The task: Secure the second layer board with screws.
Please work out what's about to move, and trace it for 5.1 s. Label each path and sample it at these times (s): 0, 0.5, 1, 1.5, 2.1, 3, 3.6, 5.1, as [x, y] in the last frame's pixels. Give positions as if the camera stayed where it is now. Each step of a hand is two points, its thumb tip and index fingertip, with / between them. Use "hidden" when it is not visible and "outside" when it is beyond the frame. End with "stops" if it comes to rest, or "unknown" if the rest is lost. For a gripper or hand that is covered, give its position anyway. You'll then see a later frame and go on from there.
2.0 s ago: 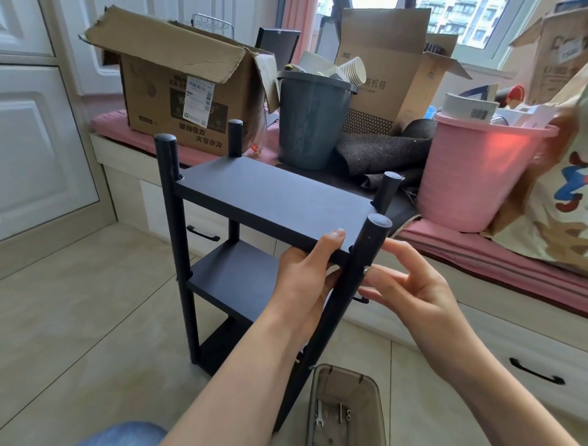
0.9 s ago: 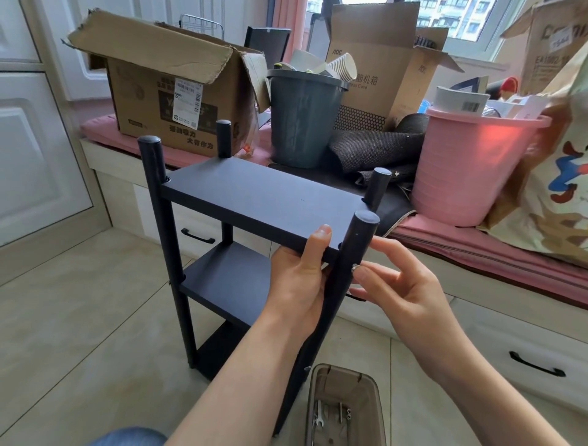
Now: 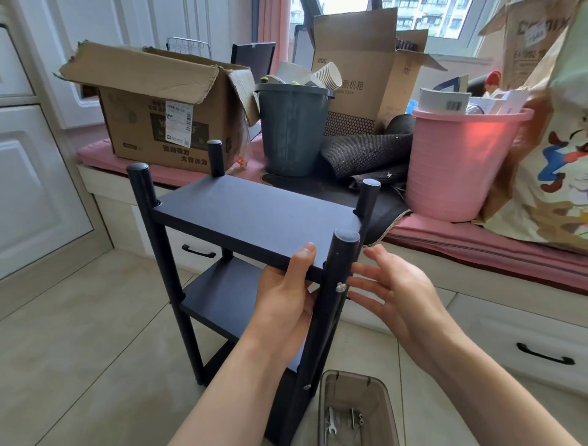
black three-tier shelf rack: [237, 290] [248, 273] [252, 276] [254, 277] [282, 318] [295, 328] [301, 330] [330, 323]
left hand: [317, 248]/[329, 256] [298, 264]/[315, 280] [311, 341]/[291, 278] [317, 326]/[280, 271] [280, 307]/[226, 235] [280, 301]/[283, 264] [290, 299]/[288, 262] [301, 286]/[292, 244]
right hand: [372, 245]/[358, 251] [335, 238]/[320, 237] [327, 242]/[310, 230] [325, 245]/[310, 233] [323, 241]/[308, 229] [335, 247]/[326, 241] [347, 253]/[331, 251] outside

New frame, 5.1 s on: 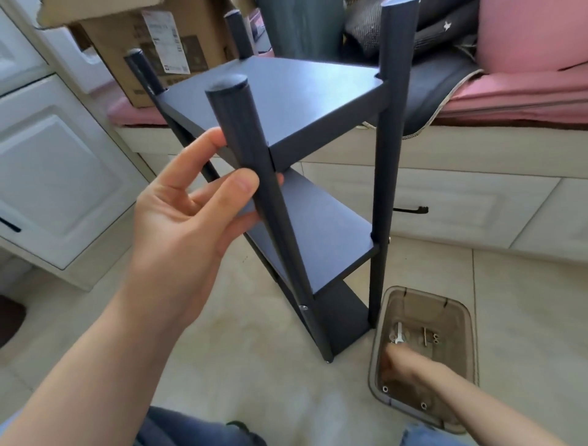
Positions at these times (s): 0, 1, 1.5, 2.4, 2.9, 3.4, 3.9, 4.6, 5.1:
black three-tier shelf rack: [308, 225] [314, 225] [295, 237] [236, 247] [125, 275] [30, 287] [71, 249] [114, 242] [107, 251]
small metal nut: hidden hidden [398, 343] [292, 179] [177, 169] [28, 151] [29, 117] [40, 108] [46, 129]
left hand: [245, 178]/[236, 127] [251, 173]/[230, 118] [250, 179]/[240, 127] [226, 183]/[219, 132] [53, 176]/[68, 118] outside outside outside/[6, 86] outside
right hand: [386, 372]/[388, 370] [392, 383]/[387, 378] [405, 354]/[396, 352] [295, 169]/[281, 166] [182, 161]/[167, 165] [47, 145]/outside [34, 111]/[16, 116] [47, 108]/[29, 114] [57, 137]/[50, 141]

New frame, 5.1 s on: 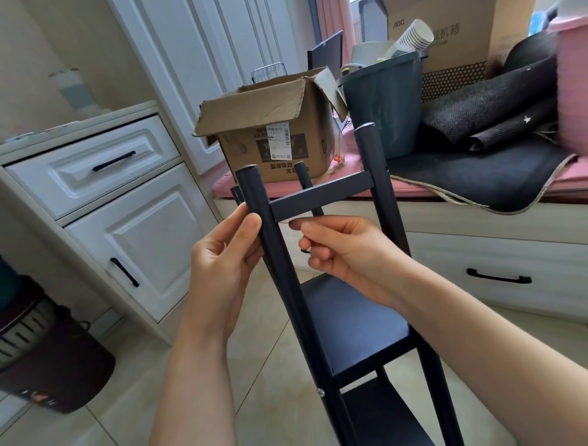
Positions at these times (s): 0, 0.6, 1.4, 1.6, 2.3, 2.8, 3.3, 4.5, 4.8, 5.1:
black three-tier shelf rack: [340, 317] [328, 321] [329, 324] [330, 323] [324, 327] [324, 329] stops
right hand: [301, 229]/[290, 231] [296, 237]/[287, 236] [274, 220]/[262, 212] [271, 219]/[259, 210] [272, 216]/[263, 213] [273, 215]/[263, 219] [271, 216]/[263, 216] [271, 217]/[263, 214] [270, 213]/[265, 218] [270, 214]/[267, 222]

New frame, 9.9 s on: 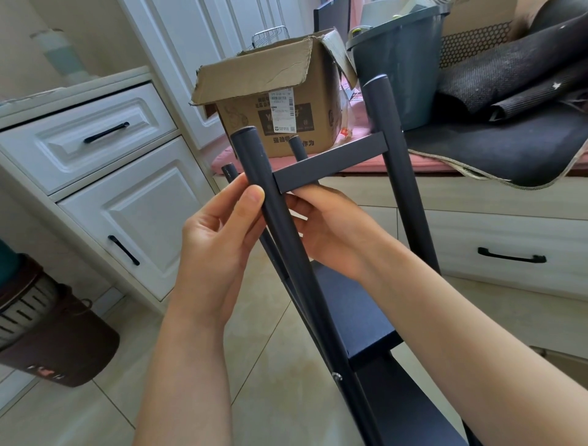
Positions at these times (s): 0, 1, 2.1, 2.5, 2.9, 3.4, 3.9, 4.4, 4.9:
right hand: [278, 181]/[267, 181] [279, 184]/[268, 185] [280, 185]/[270, 185] [279, 185]/[267, 185] [279, 188]/[266, 184] [277, 184]/[273, 193] [280, 187]/[265, 180] [277, 184]/[263, 186] [278, 187]/[261, 185]

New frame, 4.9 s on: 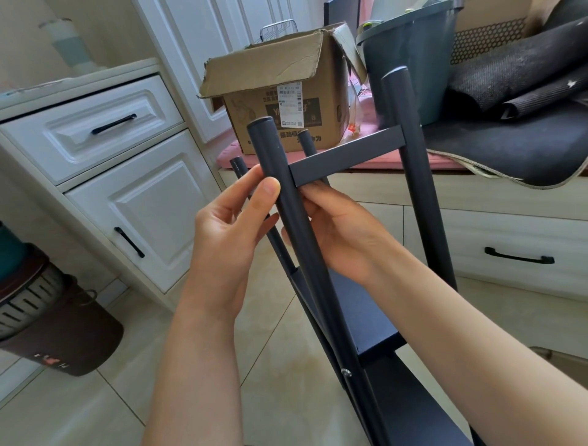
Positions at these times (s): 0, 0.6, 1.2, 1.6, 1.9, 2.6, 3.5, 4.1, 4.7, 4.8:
black three-tier shelf rack: [349, 309] [349, 307] [349, 304] [369, 290] [375, 307] [403, 301] [393, 285] [420, 293] [413, 205] [419, 198]
left hand: [273, 186]/[275, 166] [276, 181]/[277, 165] [273, 183]/[279, 162] [312, 185]/[295, 159] [336, 214]/[306, 170] [356, 204]/[359, 147] [321, 212]/[318, 197] [399, 238]/[414, 267] [423, 200]/[426, 205] [421, 199]/[423, 201]
right hand: [291, 179]/[273, 177] [291, 176]/[297, 186] [294, 175]/[303, 194] [345, 195]/[331, 206] [480, 130]/[456, 163] [517, 145]/[500, 173] [467, 192]/[451, 223] [476, 207]/[455, 235] [490, 204]/[441, 239] [502, 204]/[442, 240]

